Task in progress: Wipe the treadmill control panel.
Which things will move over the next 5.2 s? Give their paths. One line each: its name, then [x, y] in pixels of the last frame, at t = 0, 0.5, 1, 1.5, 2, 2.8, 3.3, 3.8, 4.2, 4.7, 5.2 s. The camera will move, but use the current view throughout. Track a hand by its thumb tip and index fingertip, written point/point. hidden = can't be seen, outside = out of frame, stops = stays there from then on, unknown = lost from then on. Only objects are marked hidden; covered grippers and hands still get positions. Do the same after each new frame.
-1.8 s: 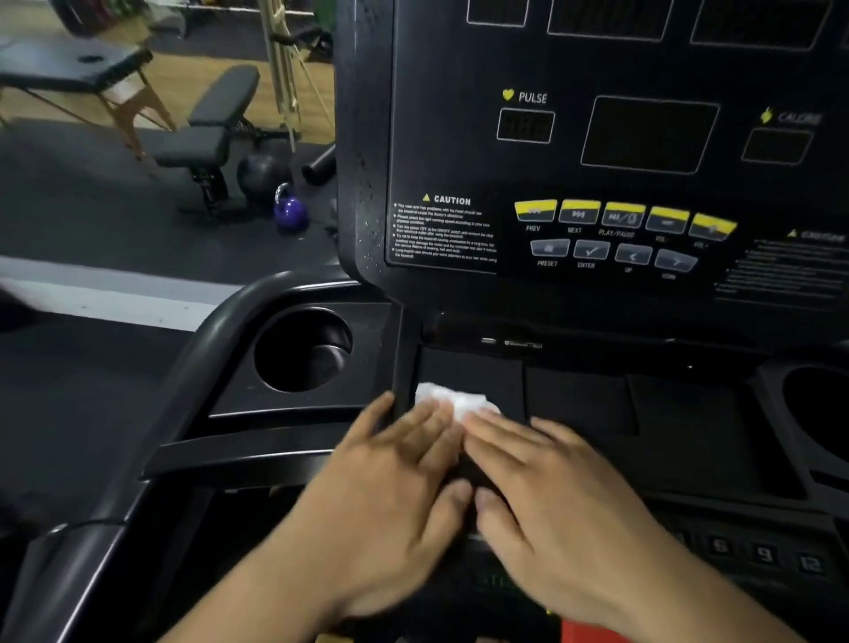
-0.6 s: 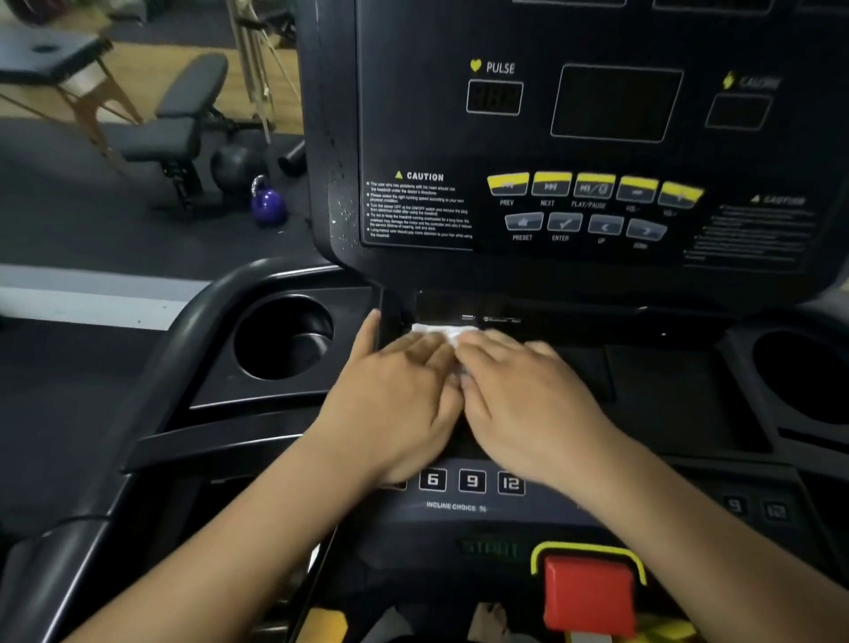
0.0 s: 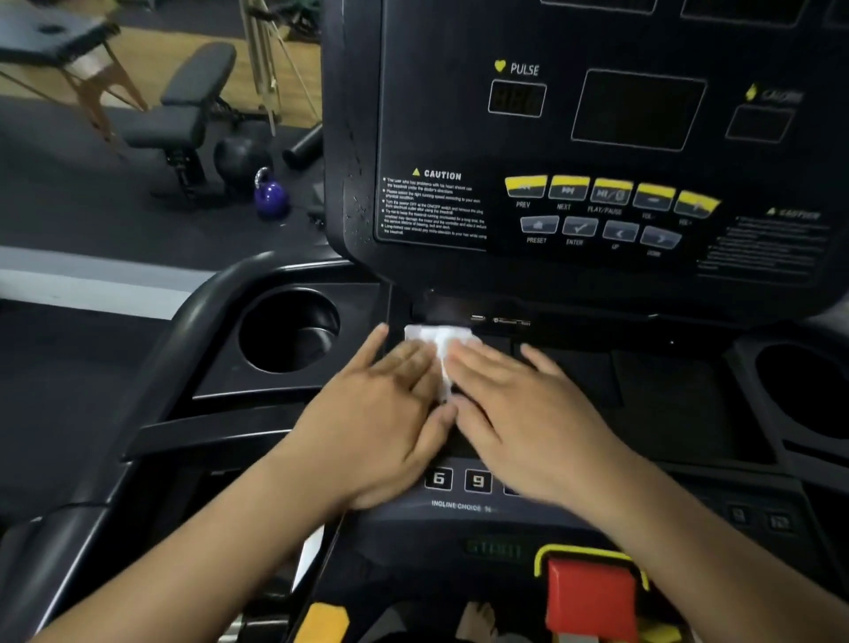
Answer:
white cleaning wipe: [440, 346] [440, 360] [423, 381] [483, 337] [434, 376] [491, 393] [495, 395] [562, 402] [705, 388] [675, 367] [721, 363]
left hand: [452, 397]/[449, 353] [440, 419]/[439, 391] [425, 441]/[413, 418] [507, 396]/[494, 337] [453, 463]/[429, 396] [544, 498]/[503, 406] [513, 491]/[489, 426] [593, 508]/[562, 442] [757, 507]/[733, 409] [697, 459]/[677, 396] [749, 447]/[714, 398]
right hand: [457, 390]/[439, 349] [463, 426]/[429, 391] [432, 436]/[411, 427] [497, 376]/[482, 337] [439, 443]/[425, 390] [531, 451]/[510, 445] [501, 443]/[501, 430] [569, 430]/[554, 430] [729, 417]/[671, 406] [692, 403]/[652, 398] [730, 379]/[709, 391]

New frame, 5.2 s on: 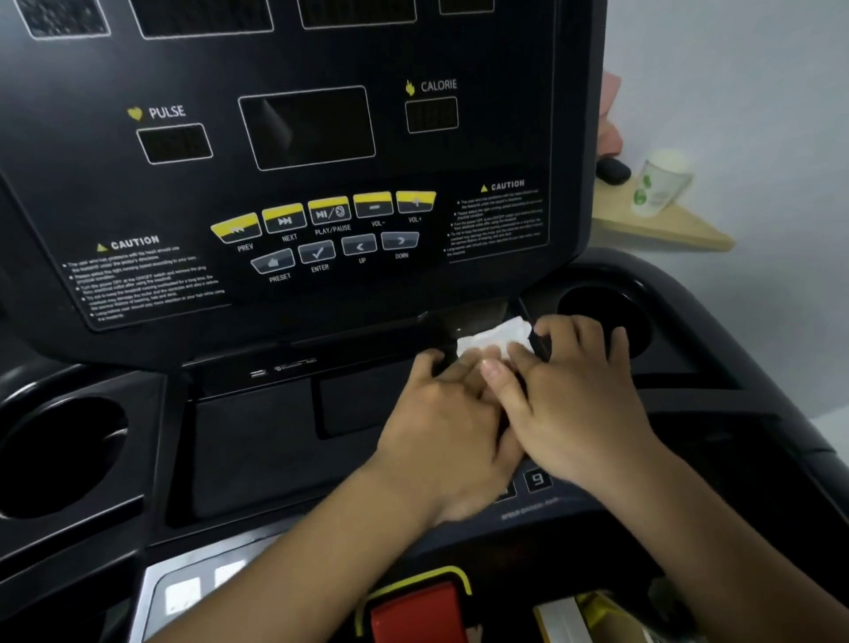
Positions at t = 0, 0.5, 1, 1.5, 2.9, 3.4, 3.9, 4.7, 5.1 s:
white cleaning wipe: [496, 339] [502, 331] [501, 334] [495, 374] [484, 356] [480, 382] [460, 348] [475, 366] [484, 379]
left hand: [524, 416]/[508, 370] [517, 405]/[517, 366] [530, 410]/[525, 364] [522, 447]/[511, 414] [507, 433]/[495, 372] [496, 456]/[486, 388] [491, 414]/[476, 346] [506, 433]/[493, 387] [516, 444]/[504, 425]
right hand: [491, 359]/[510, 362] [486, 348]/[496, 333] [493, 344]/[503, 330] [497, 391]/[494, 367] [490, 399]/[475, 368] [489, 422]/[471, 387] [457, 382]/[450, 346] [465, 384]/[460, 393] [468, 391]/[464, 405]

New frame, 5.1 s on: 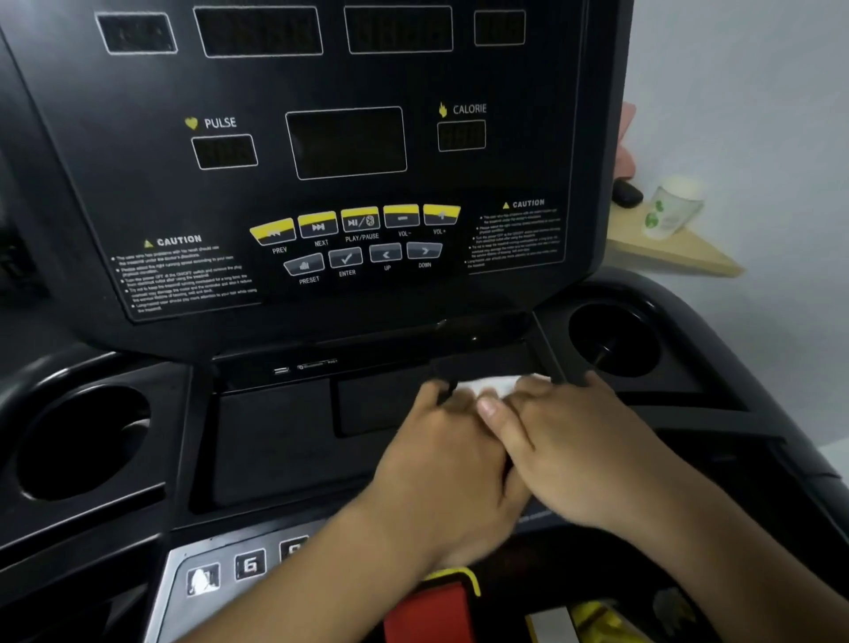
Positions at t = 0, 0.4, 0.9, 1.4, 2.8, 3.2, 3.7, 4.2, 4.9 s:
white cleaning wipe: [499, 386] [510, 402] [482, 358] [480, 409] [214, 459] [194, 471] [184, 419] [164, 495] [177, 606]
left hand: [528, 449]/[515, 432] [528, 452]/[510, 449] [519, 430]/[501, 363] [511, 458]/[476, 450] [214, 525]/[232, 465] [179, 534]/[215, 497] [179, 466]/[204, 429] [148, 537]/[177, 530] outside/[183, 599]
right hand: [485, 395]/[477, 410] [495, 403]/[459, 402] [476, 383]/[471, 360] [483, 411]/[497, 475] [156, 520]/[198, 472] [117, 545]/[178, 479] [137, 519]/[183, 445] [139, 541]/[180, 466] outside/[194, 596]

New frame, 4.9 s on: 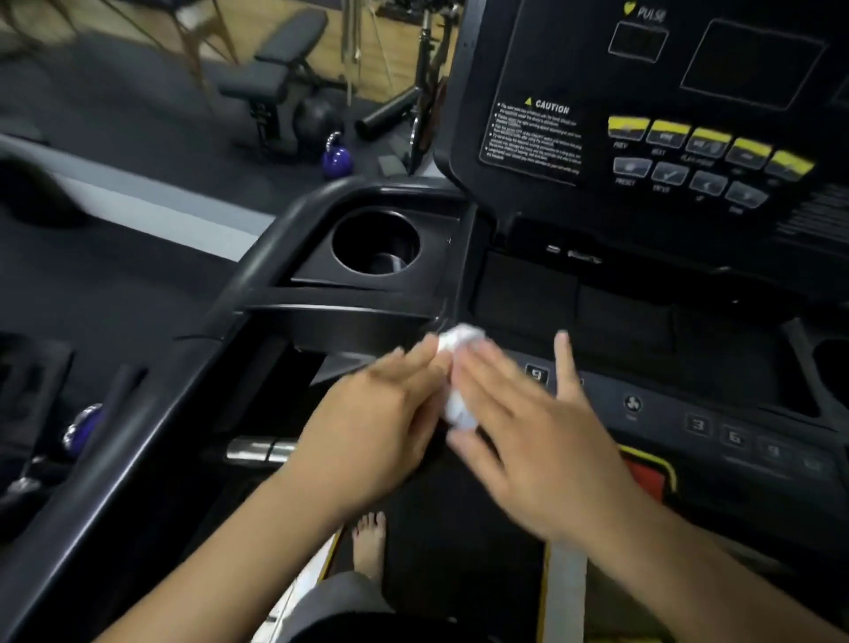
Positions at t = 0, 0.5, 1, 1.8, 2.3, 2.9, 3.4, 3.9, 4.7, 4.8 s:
white cleaning wipe: [458, 355] [470, 325] [443, 337] [458, 323] [471, 359] [566, 374] [652, 376] [654, 399] [749, 477] [786, 449]
left hand: [439, 396]/[452, 358] [449, 367]/[465, 347] [419, 353]/[422, 357] [459, 371]/[466, 322] [459, 428]/[465, 373] [572, 460]/[556, 374] [657, 467]/[649, 366] [605, 470]/[634, 396] [718, 574]/[766, 488] [738, 538]/[817, 458]
right hand: [451, 426]/[458, 360] [464, 400]/[462, 329] [452, 413]/[433, 342] [477, 407]/[460, 342] [471, 479]/[469, 401] [580, 482]/[565, 407] [652, 468]/[631, 399] [615, 528]/[643, 436] [734, 589]/[732, 498] [776, 544]/[764, 466]

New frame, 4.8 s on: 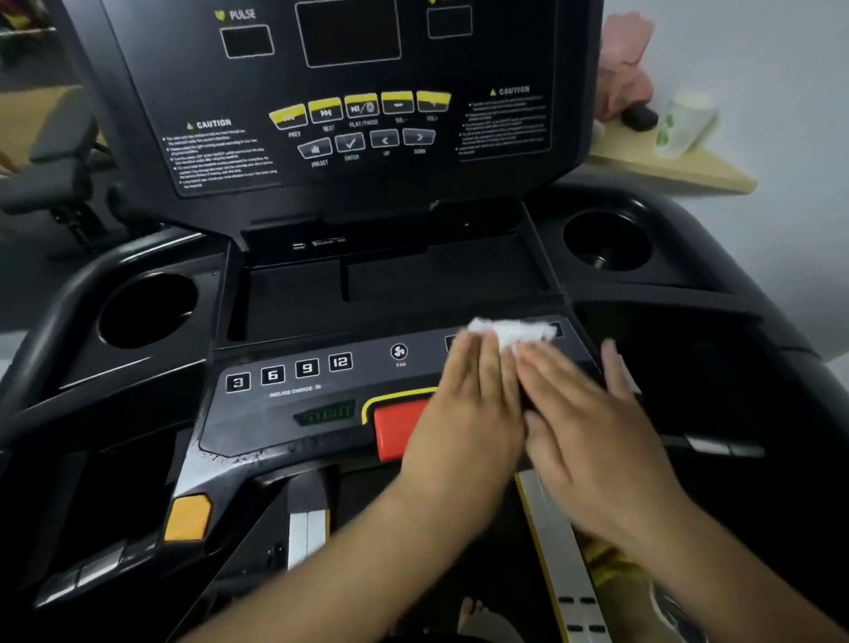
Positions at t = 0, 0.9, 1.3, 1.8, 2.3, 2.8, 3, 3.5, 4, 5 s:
white cleaning wipe: [512, 333] [624, 359] [618, 392] [528, 388] [496, 366] [558, 338] [568, 361] [606, 382] [616, 382] [552, 318]
left hand: [516, 420]/[519, 331] [639, 458]/[656, 368] [592, 513]/[596, 427] [516, 481]/[495, 409] [498, 451]/[459, 358] [567, 423]/[551, 322] [563, 462]/[558, 360] [585, 500]/[600, 384] [575, 526]/[587, 404] [543, 403]/[552, 314]
right hand: [528, 412]/[515, 353] [640, 411]/[622, 358] [647, 415]/[619, 390] [545, 462]/[548, 405] [550, 448]/[529, 383] [598, 400]/[577, 356] [591, 434]/[572, 380] [636, 441]/[620, 381] [645, 425]/[620, 374] [553, 386]/[550, 320]

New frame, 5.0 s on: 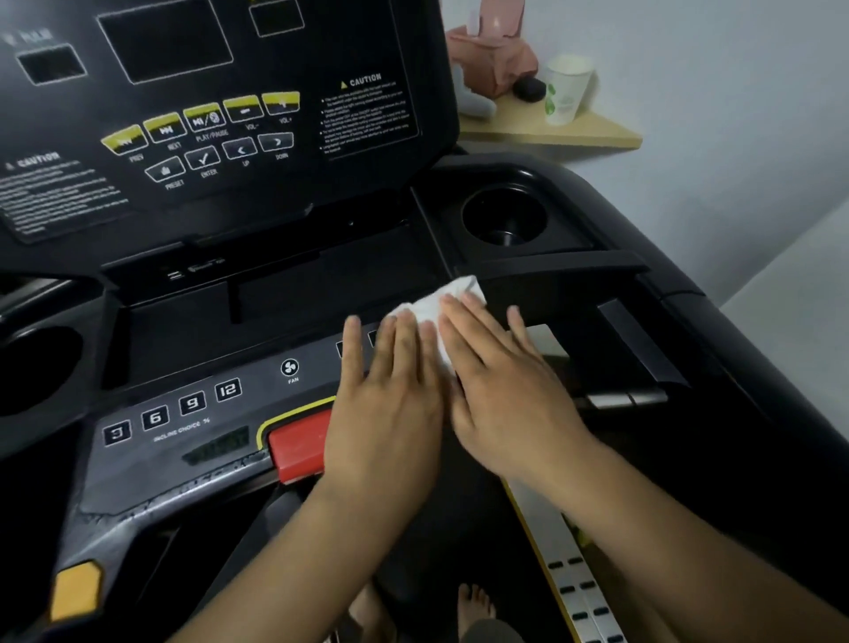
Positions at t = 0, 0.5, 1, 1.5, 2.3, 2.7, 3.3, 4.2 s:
white cleaning wipe: [436, 306] [370, 328] [93, 412] [69, 415] [479, 315] [368, 351] [39, 503] [441, 296]
left hand: [443, 392]/[428, 303] [410, 424]/[354, 326] [168, 514]/[88, 428] [153, 512]/[66, 415] [488, 410]/[470, 303] [388, 434]/[329, 353] [138, 624]/[99, 530] [465, 404]/[423, 291]
right hand: [446, 373]/[440, 307] [386, 406]/[379, 341] [105, 496]/[84, 417] [85, 500]/[73, 420] [481, 409]/[478, 334] [405, 447]/[381, 366] [40, 605]/[24, 522] [442, 366]/[444, 306]

